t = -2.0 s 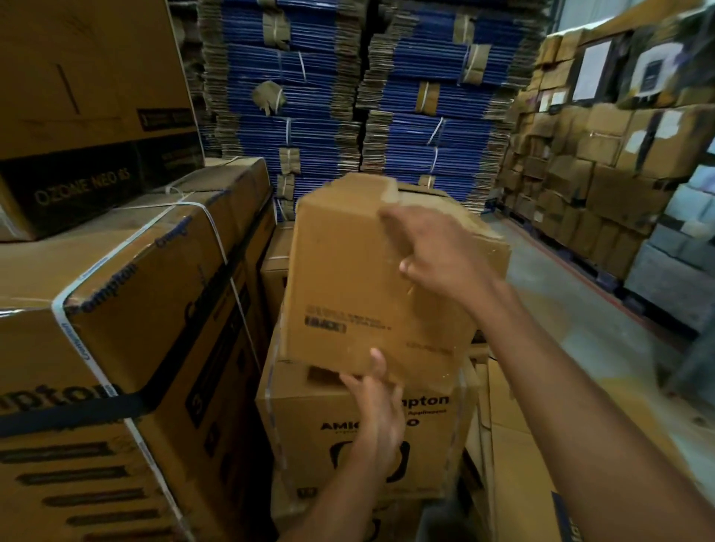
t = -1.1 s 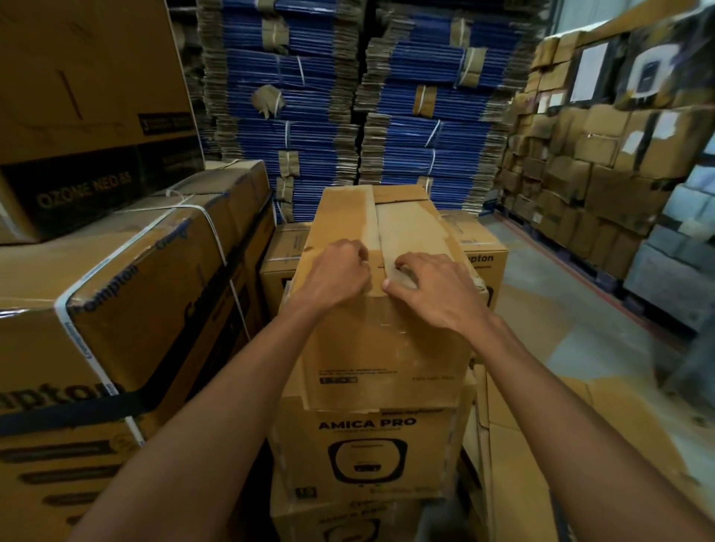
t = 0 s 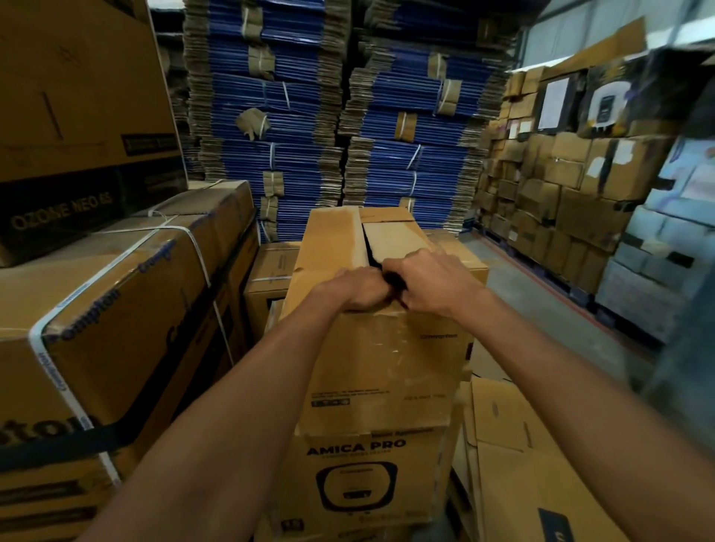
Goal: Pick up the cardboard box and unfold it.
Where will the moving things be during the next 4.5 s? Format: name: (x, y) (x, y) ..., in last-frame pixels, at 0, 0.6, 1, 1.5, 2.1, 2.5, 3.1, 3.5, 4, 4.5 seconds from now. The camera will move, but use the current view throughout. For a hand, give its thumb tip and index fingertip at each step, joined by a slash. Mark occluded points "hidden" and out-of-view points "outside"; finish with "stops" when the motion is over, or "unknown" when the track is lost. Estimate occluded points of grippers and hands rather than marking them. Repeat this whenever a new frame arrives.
brown ceiling fan carton with torn tape marks: (378, 315) (384, 317) (378, 318) (375, 313) (372, 322) (374, 321) (366, 317) (404, 318) (401, 317) (417, 318)
left hand: (398, 288)/(392, 291) (410, 269)/(398, 254) (415, 235)/(401, 212) (442, 277)/(417, 284) (384, 349)/(390, 313) (368, 265)/(361, 260) (275, 318)/(312, 291) (365, 316)/(374, 304) (334, 303)/(340, 282) (393, 322)/(379, 319)
right hand: (400, 287)/(385, 273) (420, 243)/(410, 227) (456, 206)/(441, 211) (424, 285)/(430, 294) (391, 303)/(388, 314) (387, 310)/(392, 315) (397, 347)/(387, 316) (369, 311)/(373, 312) (464, 341)/(456, 321) (386, 326)/(387, 312)

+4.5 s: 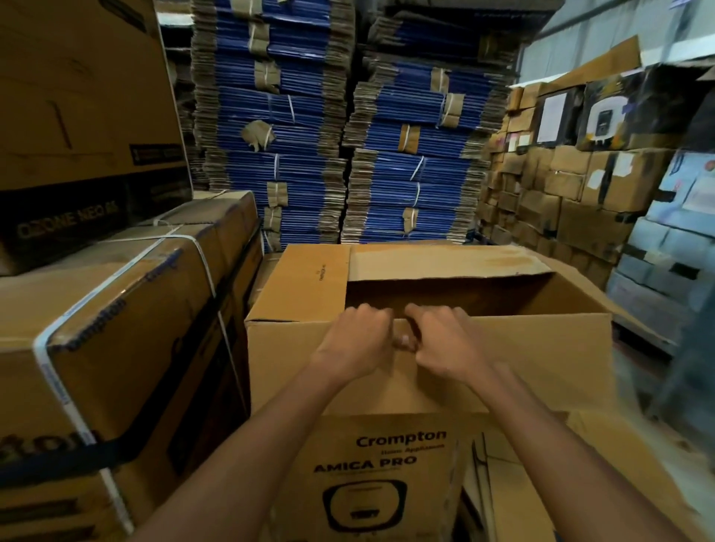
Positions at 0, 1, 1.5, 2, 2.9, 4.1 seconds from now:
brown ceiling fan carton with torn tape marks: (430, 330) (441, 332) (441, 338) (419, 324) (425, 324) (412, 293)
left hand: (405, 333)/(391, 331) (303, 302)/(267, 286) (290, 306)/(261, 282) (287, 307)/(258, 280) (283, 284)/(274, 287) (290, 339)/(257, 322)
right hand: (398, 338)/(399, 324) (404, 338)/(406, 326) (395, 319)/(402, 287) (390, 245)/(395, 214) (458, 285)/(452, 279) (544, 334)/(570, 309)

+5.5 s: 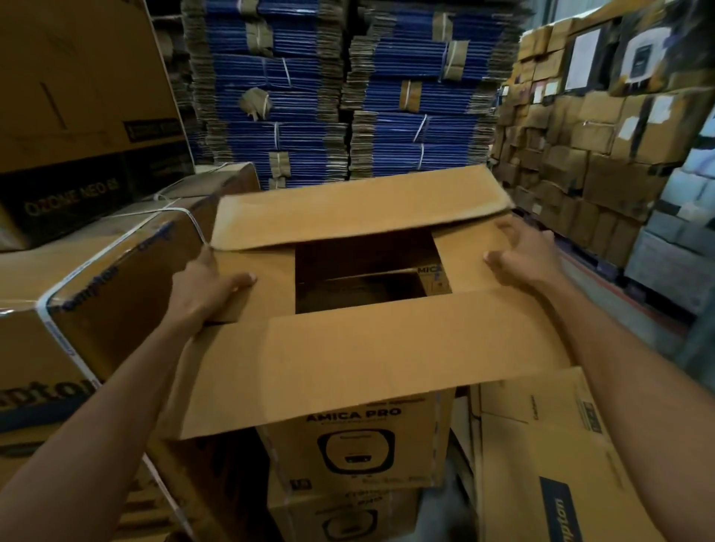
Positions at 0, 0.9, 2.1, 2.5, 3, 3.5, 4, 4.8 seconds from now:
brown ceiling fan carton with torn tape marks: (369, 296) (363, 283) (355, 268) (359, 268) (348, 269) (356, 280) (400, 281) (373, 264)
left hand: (255, 270)/(217, 247) (257, 183)/(222, 151) (180, 239)/(178, 225) (198, 253)/(213, 281) (198, 262)/(208, 292) (225, 254)/(236, 281) (286, 244)/(285, 241) (313, 202)/(339, 229)
right hand: (484, 251)/(497, 219) (394, 293)/(414, 323) (380, 246)/(399, 277) (377, 256)/(395, 276) (473, 219)/(495, 203) (416, 232)/(422, 220) (336, 349)/(338, 344) (346, 202)/(367, 187)

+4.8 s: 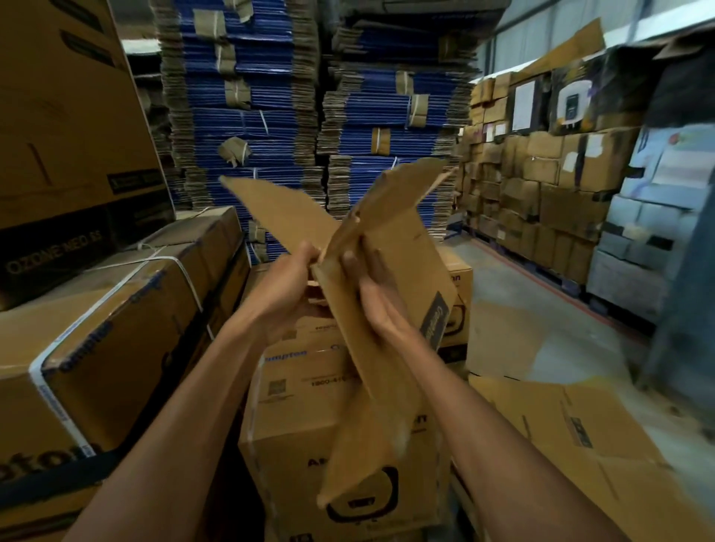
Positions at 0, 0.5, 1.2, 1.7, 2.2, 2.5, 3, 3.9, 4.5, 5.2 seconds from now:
brown ceiling fan carton with torn tape marks: (374, 302) (381, 295) (442, 310) (524, 316) (599, 443) (592, 512) outside (557, 511) stops
left hand: (319, 249)/(345, 272) (326, 293)/(345, 288) (395, 310)/(404, 299) (491, 350)/(497, 343) (599, 500)/(594, 492) outside outside outside outside unknown
right hand: (349, 247)/(362, 231) (338, 281)/(333, 283) (557, 339)/(540, 339) (694, 377)/(705, 380) outside outside outside outside outside outside

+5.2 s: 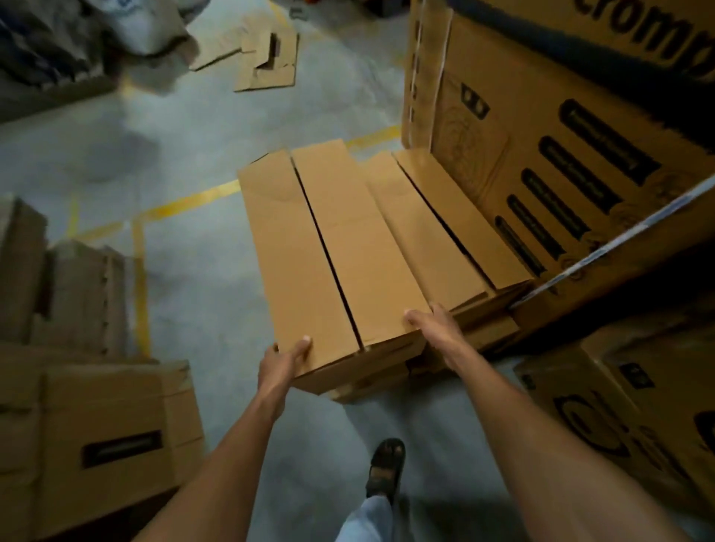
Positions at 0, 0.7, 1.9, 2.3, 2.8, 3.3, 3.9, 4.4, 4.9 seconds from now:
brown ceiling fan carton with smooth flaps: (330, 263) (340, 298) hidden hidden hidden hidden hidden hidden hidden
left hand: (308, 333)/(282, 344) (285, 327)/(264, 307) unknown
right hand: (406, 309)/(423, 304) (428, 277)/(456, 267) unknown

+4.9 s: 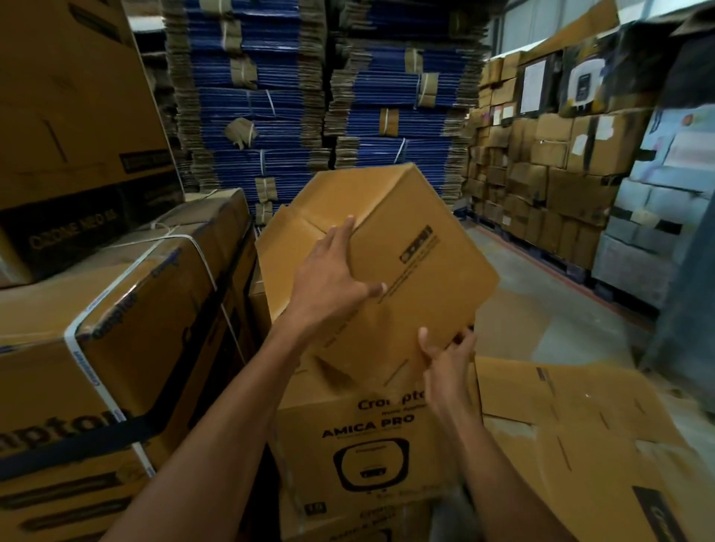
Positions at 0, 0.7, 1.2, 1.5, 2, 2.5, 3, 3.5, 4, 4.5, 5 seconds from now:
brown ceiling fan carton with smooth flaps: (374, 274) (381, 285) (398, 298) (401, 296) (400, 297) (398, 300) (398, 302) (399, 297) (401, 293) (380, 293) (367, 294)
left hand: (387, 282)/(350, 211) (390, 358)/(347, 344) (378, 318)/(388, 315) (380, 276)/(373, 269) (382, 275)/(361, 259) (384, 275)/(377, 263) (400, 276)/(381, 260) (431, 277)/(424, 277) (427, 260)/(407, 250) (402, 256)/(393, 239) (389, 257)/(379, 242)
right hand: (421, 329)/(452, 322) (391, 239)/(374, 183) (393, 319)/(380, 289) (387, 303)/(390, 285) (399, 317)/(397, 292) (396, 286)/(402, 276) (397, 270)/(388, 251) (420, 252)/(402, 236) (428, 211)/(424, 211) (420, 203)/(421, 202) (418, 196)/(420, 195)

